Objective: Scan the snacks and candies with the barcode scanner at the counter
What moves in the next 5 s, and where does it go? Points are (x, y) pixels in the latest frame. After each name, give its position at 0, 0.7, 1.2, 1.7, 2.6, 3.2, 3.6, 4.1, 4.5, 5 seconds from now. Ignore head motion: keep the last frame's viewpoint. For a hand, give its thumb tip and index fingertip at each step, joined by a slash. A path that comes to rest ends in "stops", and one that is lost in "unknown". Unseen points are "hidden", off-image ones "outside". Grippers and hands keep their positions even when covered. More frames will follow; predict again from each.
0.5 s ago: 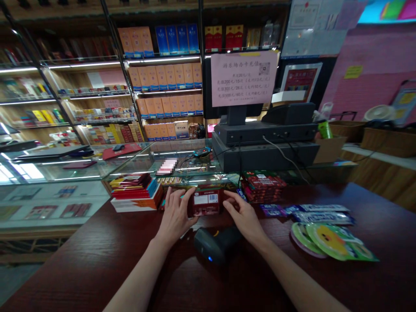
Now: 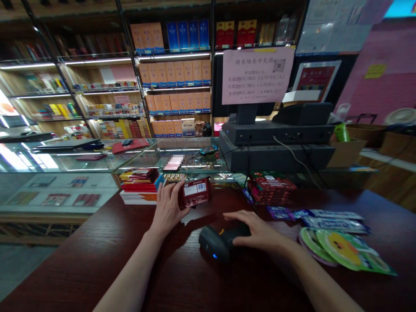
black handheld barcode scanner: (221, 241) (219, 236) (224, 215) (224, 223) (223, 246) stops
green and dark red snack packet: (196, 192) (188, 192) (188, 191) (187, 191) (195, 195) (214, 206) (214, 203) (216, 202) (215, 201) (213, 206)
left hand: (187, 203)/(183, 181) (181, 203)/(176, 182) (180, 203)/(175, 182) (180, 202)/(175, 182) (186, 205)/(183, 185) (200, 212)/(201, 193) (202, 213)/(200, 187) (197, 205)/(199, 186) (194, 203)/(196, 202) (190, 203)/(195, 203)
right hand: (234, 242)/(224, 216) (232, 243)/(219, 224) (231, 227)/(226, 212) (231, 235)/(225, 217) (231, 232)/(224, 217) (230, 210)/(229, 207) (232, 207)/(233, 210) (234, 205)/(234, 208) (234, 204)/(234, 205) (234, 207)/(230, 207)

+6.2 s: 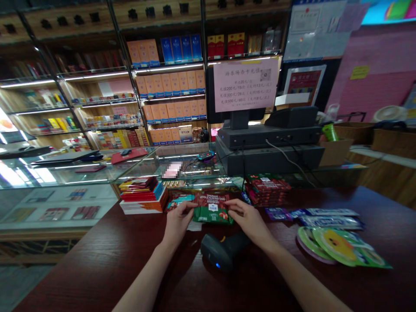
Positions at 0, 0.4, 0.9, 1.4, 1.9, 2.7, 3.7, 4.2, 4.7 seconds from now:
green and dark red snack packet: (212, 210) (212, 208) (196, 196) (183, 199) (182, 203) (180, 203) stops
left hand: (194, 209)/(196, 207) (193, 210)/(197, 207) (189, 215)/(185, 191) (177, 216)/(173, 193) (173, 215)/(172, 198) (169, 211)/(167, 196) (168, 211)/(168, 198) (169, 212)/(169, 199) (174, 211)/(173, 196)
right hand: (228, 212)/(224, 206) (229, 209)/(224, 202) (215, 213)/(210, 190) (198, 214)/(194, 191) (195, 212)/(192, 196) (189, 210)/(189, 199) (191, 213)/(190, 199) (194, 212)/(191, 197) (206, 209)/(203, 194)

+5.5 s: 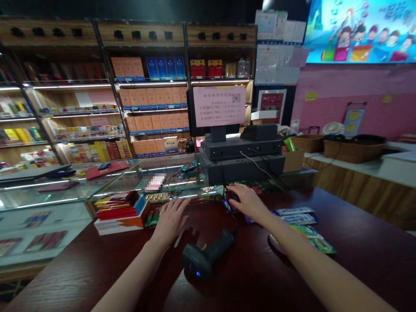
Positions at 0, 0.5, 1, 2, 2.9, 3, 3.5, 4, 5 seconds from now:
green and dark red snack packet: (246, 190) (246, 190) (243, 188) (242, 201) (195, 212) (194, 212) (193, 215) (195, 215) (195, 218)
left hand: (185, 215)/(190, 200) (217, 204)/(225, 189) (225, 200)/(234, 187) (229, 210)/(234, 195) (181, 222)/(187, 213) (180, 221)/(186, 213) (181, 220)/(182, 216) (186, 223)/(179, 200) (185, 230)/(185, 206)
right hand: (232, 200)/(226, 188) (253, 192)/(250, 184) (253, 190)/(251, 184) (256, 206)/(248, 195) (210, 218)/(203, 209) (209, 219)/(203, 211) (207, 216)/(206, 215) (207, 211)/(207, 212) (207, 210)/(206, 204)

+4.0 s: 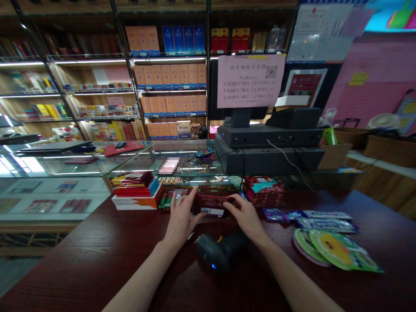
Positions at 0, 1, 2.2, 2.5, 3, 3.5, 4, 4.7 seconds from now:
black handheld barcode scanner: (220, 251) (220, 251) (221, 249) (218, 246) (208, 231) (208, 232) (218, 238) (218, 241)
green and dark red snack packet: (211, 205) (211, 207) (186, 193) (183, 193) (180, 191) (179, 191) (179, 191) (188, 193)
left hand: (201, 211)/(195, 187) (199, 218)/(201, 194) (179, 205)/(174, 184) (177, 205)/(171, 184) (175, 204)/(168, 183) (175, 203)/(167, 183) (175, 203)/(167, 183) (180, 204)/(174, 184)
right hand: (225, 202)/(224, 203) (225, 201)/(223, 195) (238, 255)/(217, 231) (234, 250)/(217, 238) (216, 244)/(207, 223) (216, 245)/(208, 226) (230, 249)/(217, 229) (225, 220)/(220, 215)

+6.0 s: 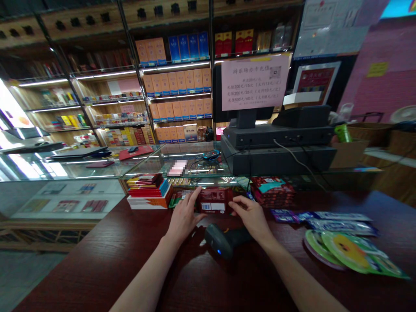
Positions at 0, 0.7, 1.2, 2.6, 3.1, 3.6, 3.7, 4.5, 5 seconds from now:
green and dark red snack packet: (213, 201) (208, 197) (195, 195) (186, 196) (186, 196) (187, 197) (187, 197) (185, 196) (184, 195)
left hand: (203, 212)/(199, 187) (191, 202)/(191, 195) (176, 199)/(178, 198) (178, 210)/(179, 189) (179, 208)/(178, 190) (174, 208)/(179, 192) (174, 208)/(179, 192) (172, 206)/(178, 191) (183, 203)/(183, 189)
right hand: (230, 202)/(230, 205) (226, 193)/(225, 196) (213, 193)/(209, 190) (202, 196)/(193, 190) (201, 198)/(193, 191) (199, 199)/(194, 192) (198, 198)/(195, 193) (193, 203)/(194, 195) (206, 199)/(205, 189)

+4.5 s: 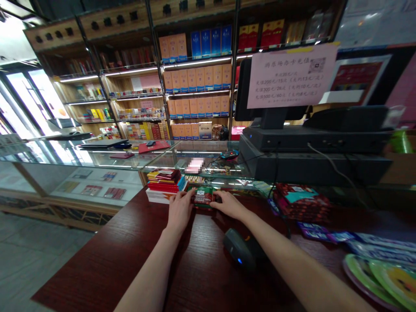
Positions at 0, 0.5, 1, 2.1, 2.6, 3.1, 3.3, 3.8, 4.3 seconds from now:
teal and dark red snack packet: (300, 194) (300, 194) (300, 194) (300, 193) (300, 194) (308, 202) (309, 201) (264, 191) (243, 197)
left hand: (189, 204)/(196, 189) (201, 202)/(202, 187) (216, 203)/(221, 195) (278, 200)/(283, 187) (281, 199)/(288, 192) (293, 207)/(301, 207) (295, 212)/(304, 208) (244, 201)/(250, 187) (222, 212)/(228, 194)
right hand: (210, 203)/(211, 195) (225, 201)/(223, 190) (265, 197)/(259, 185) (323, 196)/(316, 192) (318, 194)/(314, 197) (330, 199)/(328, 202) (332, 197)/(330, 201) (285, 189)/(283, 192) (261, 194)/(262, 197)

